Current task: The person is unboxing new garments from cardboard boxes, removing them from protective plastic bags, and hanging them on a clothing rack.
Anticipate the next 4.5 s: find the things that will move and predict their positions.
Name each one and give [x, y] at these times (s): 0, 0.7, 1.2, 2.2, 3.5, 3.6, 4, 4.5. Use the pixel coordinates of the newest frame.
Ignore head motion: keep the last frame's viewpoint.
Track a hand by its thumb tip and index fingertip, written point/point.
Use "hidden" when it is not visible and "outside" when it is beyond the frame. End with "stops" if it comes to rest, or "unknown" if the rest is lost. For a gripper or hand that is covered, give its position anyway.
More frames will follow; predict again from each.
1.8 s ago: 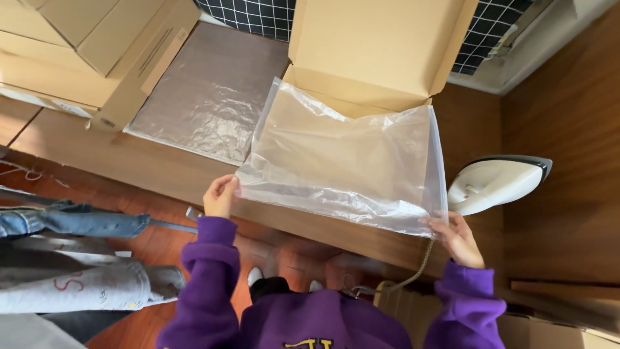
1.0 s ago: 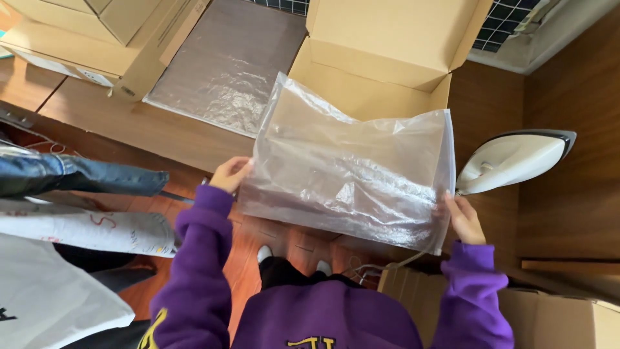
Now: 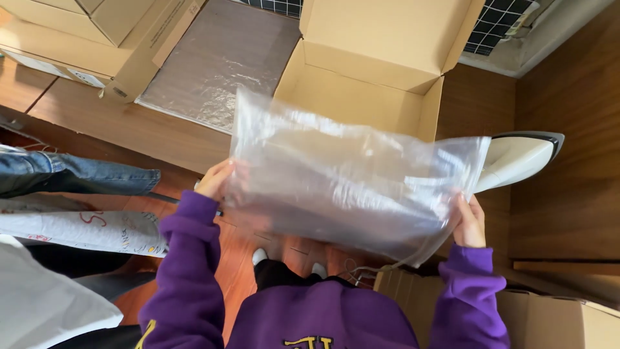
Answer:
clear plastic garment bag: [349, 179] [339, 197] [343, 213] [345, 222] [346, 218] [345, 212] [311, 187] [244, 107]
left hand: [241, 166]/[248, 162] [235, 144]/[239, 144] [349, 172]/[347, 172] [354, 186]/[352, 183] [330, 201]/[323, 167] [336, 188]/[335, 184] [247, 143]/[251, 144] [144, 88]/[148, 89]
right hand: [459, 192]/[454, 190] [452, 165]/[450, 167] [340, 179]/[339, 178] [355, 188]/[350, 191] [378, 159]/[373, 158] [371, 154]/[363, 155] [374, 203]/[364, 190] [317, 57]/[313, 48]

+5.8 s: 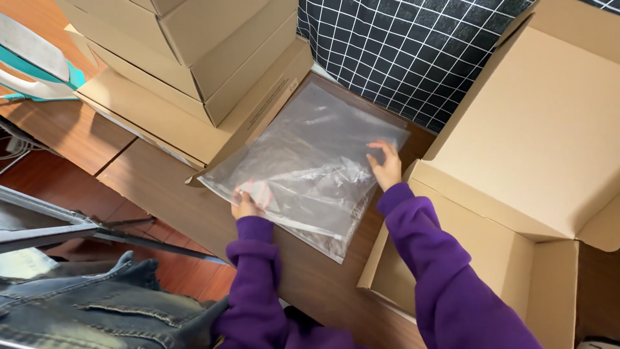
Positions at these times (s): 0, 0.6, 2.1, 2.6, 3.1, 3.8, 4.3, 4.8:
clear plastic garment bag: [310, 170] [316, 167] [318, 162] [318, 164] [323, 154] stops
left hand: [245, 188]/[240, 183] [269, 191]/[258, 185] [292, 201]/[285, 188] [291, 206]/[285, 193] [351, 131]/[343, 128] [344, 114]/[346, 103] [333, 94]/[325, 85] [370, 116]/[372, 106]
right hand: [369, 155]/[370, 145] [355, 184]/[364, 167] [360, 174]/[376, 161] [368, 183]/[375, 175] [369, 154]/[379, 148] [344, 116]/[349, 106] [372, 120]/[387, 115] [375, 120]/[389, 115]

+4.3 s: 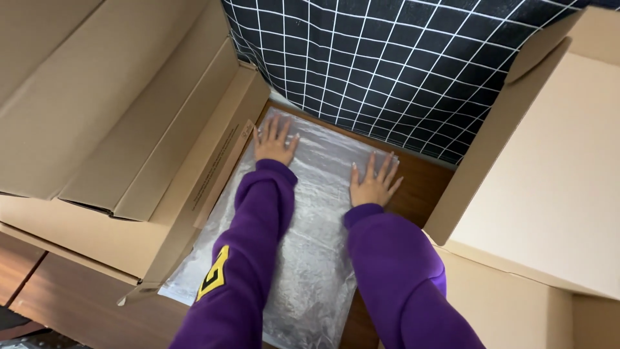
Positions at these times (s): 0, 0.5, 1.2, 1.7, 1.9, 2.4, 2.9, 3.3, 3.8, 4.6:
left hand: [299, 136]/[289, 122] [350, 160]/[352, 143] [323, 185]/[321, 163] [272, 180]/[264, 161] [268, 178]/[263, 159] [279, 186]/[271, 168] [245, 244]/[237, 222] [239, 242]/[233, 221] [235, 244]/[231, 223] [321, 236]/[329, 218]
right hand: [353, 167]/[372, 154] [356, 166]/[374, 154] [360, 167]/[377, 154] [338, 172]/[351, 152] [282, 208]/[290, 188] [349, 222]/[366, 206] [351, 225]/[368, 208] [264, 247]/[273, 223] [314, 285]/[331, 259] outside

